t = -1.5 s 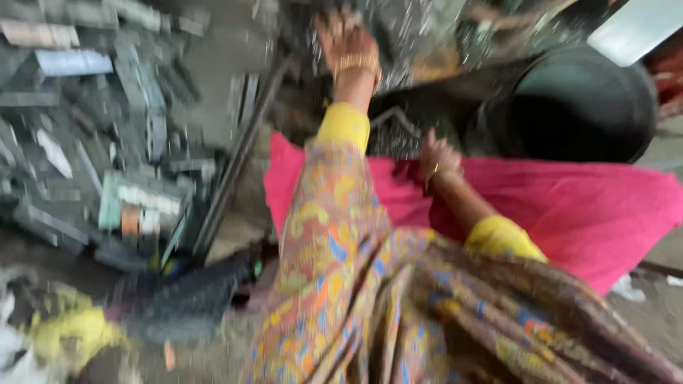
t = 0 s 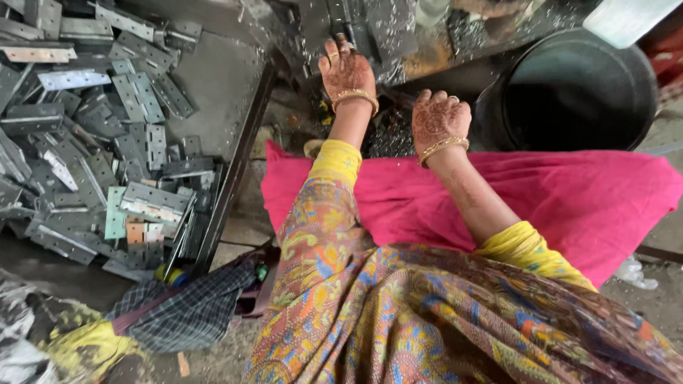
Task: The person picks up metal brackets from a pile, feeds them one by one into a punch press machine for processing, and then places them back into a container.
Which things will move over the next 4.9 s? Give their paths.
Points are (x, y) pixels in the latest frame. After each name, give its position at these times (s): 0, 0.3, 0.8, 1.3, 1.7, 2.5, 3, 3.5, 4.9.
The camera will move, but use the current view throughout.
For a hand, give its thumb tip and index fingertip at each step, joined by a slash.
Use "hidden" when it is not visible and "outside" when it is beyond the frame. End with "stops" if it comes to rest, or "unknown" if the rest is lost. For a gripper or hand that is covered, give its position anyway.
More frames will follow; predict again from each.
bent metal press lever: (399, 97) (391, 102) (393, 111) (391, 106) (394, 114) (399, 121) (392, 99) (395, 98) (392, 113)
steel hinge bracket: (346, 38) (343, 19) (341, 27) (338, 11) (339, 10) outside (350, 69) (344, 46) (339, 23)
left hand: (355, 63)/(350, 61) (347, 60)/(340, 44) (346, 57)/(344, 48) (338, 44)/(336, 33) (336, 41)/(336, 24) (341, 28)/(337, 6) (360, 77)/(344, 47) (348, 69)/(344, 62) (346, 59)/(343, 61)
right hand: (424, 112)/(431, 109) (427, 130)/(429, 124) (425, 137)/(430, 127) (423, 128)/(429, 122) (424, 131)/(431, 124) (423, 153)/(428, 129) (417, 112)/(419, 99) (418, 112)/(423, 101) (417, 133)/(427, 129)

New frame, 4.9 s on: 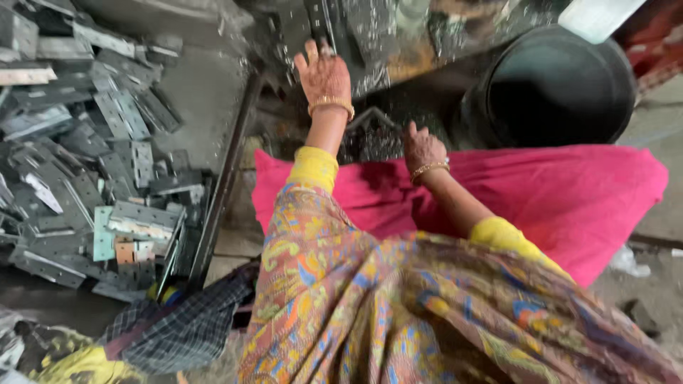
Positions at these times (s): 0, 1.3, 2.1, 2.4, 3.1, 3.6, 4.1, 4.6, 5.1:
bent metal press lever: (382, 116) (382, 114) (368, 96) (360, 106) (375, 105) (376, 118) (380, 124) (378, 110) (379, 110)
steel hinge bracket: (324, 30) (311, 19) hidden hidden hidden hidden hidden hidden hidden
steel hinge bracket: (158, 111) (158, 111) (181, 108) (246, 94) (318, 47) (318, 36) (317, 31) (302, 8) (304, 8)
left hand: (334, 65)/(331, 67) (327, 31)/(320, 17) (203, 109)/(191, 102) (248, 103)/(234, 82) (340, 83)/(331, 57) (327, 59)/(321, 51) (325, 53)/(319, 47) (313, 36)/(312, 22) (320, 36)/(318, 23)
right hand: (408, 134)/(417, 130) (412, 147)/(414, 139) (396, 103)/(410, 95) (364, 140)/(378, 110) (399, 119)/(409, 117) (409, 142)/(412, 138) (411, 141)/(413, 137) (412, 135)/(416, 128) (410, 131)/(413, 124)

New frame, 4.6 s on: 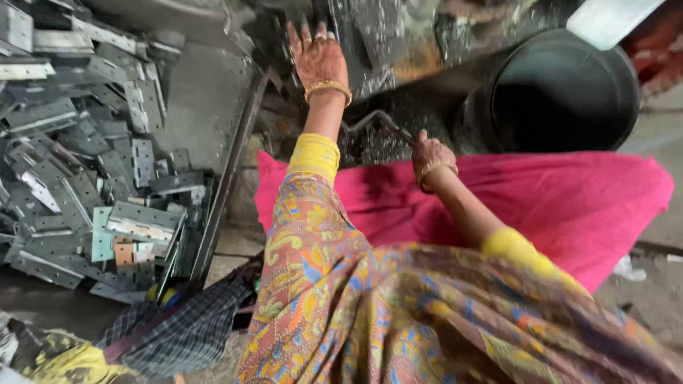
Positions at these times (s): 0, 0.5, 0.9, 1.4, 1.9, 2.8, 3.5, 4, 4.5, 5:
steel hinge bracket: (318, 19) (320, 19) (315, 14) (327, 24) (332, 50) (325, 20) hidden hidden hidden hidden
steel hinge bracket: (143, 106) (143, 106) (143, 106) (143, 106) (143, 106) (143, 106) (143, 106) (191, 103) (287, 99) (344, 61)
left hand: (326, 46)/(325, 32) (333, 46)/(331, 33) (328, 43)/(322, 26) (353, 42)/(347, 32) (343, 75)/(336, 69) (333, 53)/(329, 47) (294, 59)/(280, 50) (197, 111)/(193, 110) (264, 86)/(257, 68) (353, 84)/(343, 73)
right hand: (421, 147)/(425, 140) (419, 143)/(422, 136) (421, 153)/(425, 144) (412, 127)/(414, 115) (413, 125)/(416, 122) (418, 150)/(422, 133) (432, 151)/(436, 147) (420, 154)/(425, 151) (417, 158)/(419, 146) (416, 123)/(420, 117)

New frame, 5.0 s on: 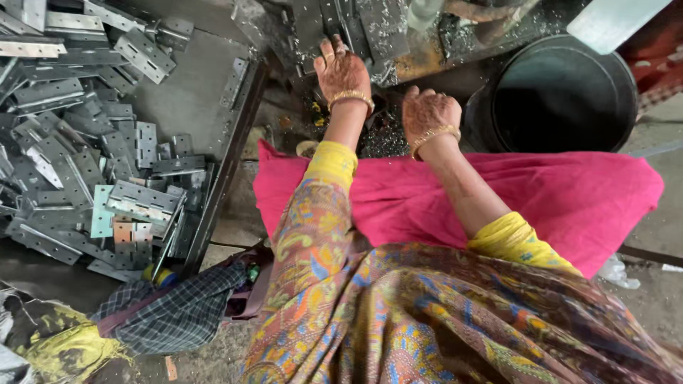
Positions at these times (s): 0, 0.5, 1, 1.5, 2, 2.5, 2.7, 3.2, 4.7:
bent metal press lever: (388, 101) (391, 98) (392, 107) (396, 101) (395, 104) (388, 84) (386, 84) (392, 101) (387, 103)
steel hinge bracket: (341, 34) (345, 9) (343, 1) outside outside outside (345, 35) (339, 23) outside
left hand: (352, 63)/(342, 52) (348, 48)/(342, 36) (346, 38)/(342, 26) (343, 39)/(340, 18) (343, 21)/outside (352, 6)/(344, 0) (345, 61)/(340, 51) (346, 48)/(343, 43) (348, 37)/(344, 39)
right hand: (415, 106)/(420, 101) (423, 120)/(426, 114) (419, 128)/(424, 122) (423, 123)/(430, 119) (427, 131)/(430, 126) (414, 93)/(416, 82) (413, 93)/(416, 83) (420, 120)/(422, 104) (415, 126)/(420, 118)

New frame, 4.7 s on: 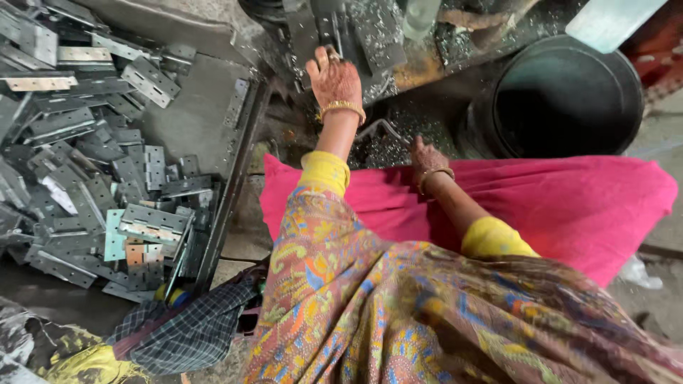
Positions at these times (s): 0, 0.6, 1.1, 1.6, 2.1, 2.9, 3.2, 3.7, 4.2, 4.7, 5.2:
steel hinge bracket: (239, 103) (239, 103) (238, 109) (230, 114) (336, 88) (341, 47) (342, 40) (338, 24) (330, 23) (355, 97) (346, 83)
left hand: (348, 70)/(344, 71) (332, 71)/(329, 58) (251, 116)/(228, 99) (236, 132)/(231, 111) (334, 86)/(324, 76) (342, 80)/(337, 70) (342, 75)/(340, 69) (340, 60)/(337, 44) (334, 56)/(330, 37) (359, 112)/(354, 85) (348, 102)/(344, 98)
right hand: (416, 150)/(421, 142) (416, 152)/(421, 148) (420, 153)/(424, 146) (413, 159)/(419, 148) (419, 164)/(421, 154) (420, 157)/(420, 148) (427, 146)/(430, 140) (424, 155)/(425, 144) (419, 173)/(427, 148) (412, 128)/(415, 118) (410, 128)/(413, 121)

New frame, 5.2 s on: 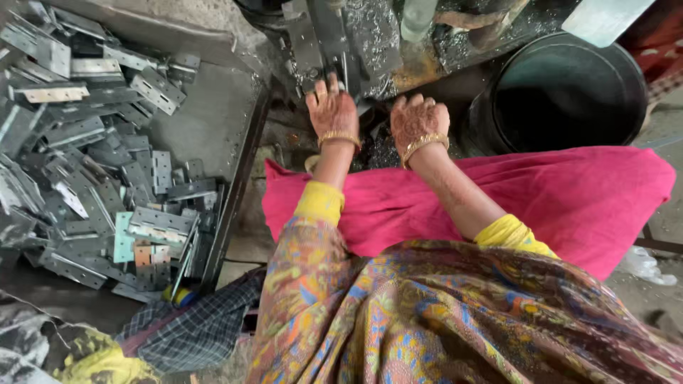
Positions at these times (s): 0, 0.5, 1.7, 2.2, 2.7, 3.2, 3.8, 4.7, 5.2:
bent metal press lever: (379, 107) (388, 118) (387, 122) (383, 106) (352, 105) (357, 112) (356, 103) (368, 108) (380, 113)
steel hinge bracket: (337, 70) (336, 51) (325, 34) hidden hidden hidden hidden hidden hidden
steel hinge bracket: hidden hidden hidden hidden (115, 103) (178, 118) (178, 118) hidden hidden
steel hinge bracket: hidden hidden hidden hidden hidden (54, 89) (174, 131) (195, 122) (195, 122)
steel hinge bracket: hidden hidden hidden hidden hidden hidden hidden (56, 121) (155, 97)
left hand: (343, 91)/(339, 88) (344, 79)/(339, 75) (326, 62)/(324, 40) (270, 76)/(254, 70) (187, 108)/(167, 96) (112, 71)/(100, 77) (203, 128)/(184, 120) (87, 106)/(86, 112) (175, 114)/(163, 111)
right hand: (406, 116)/(409, 108) (420, 135)/(422, 132) (422, 145)/(425, 142) (420, 128)/(431, 119) (385, 104)/(398, 101) (388, 103)/(402, 105) (390, 104)/(399, 96) (408, 104)/(421, 106) (410, 124)/(422, 118)

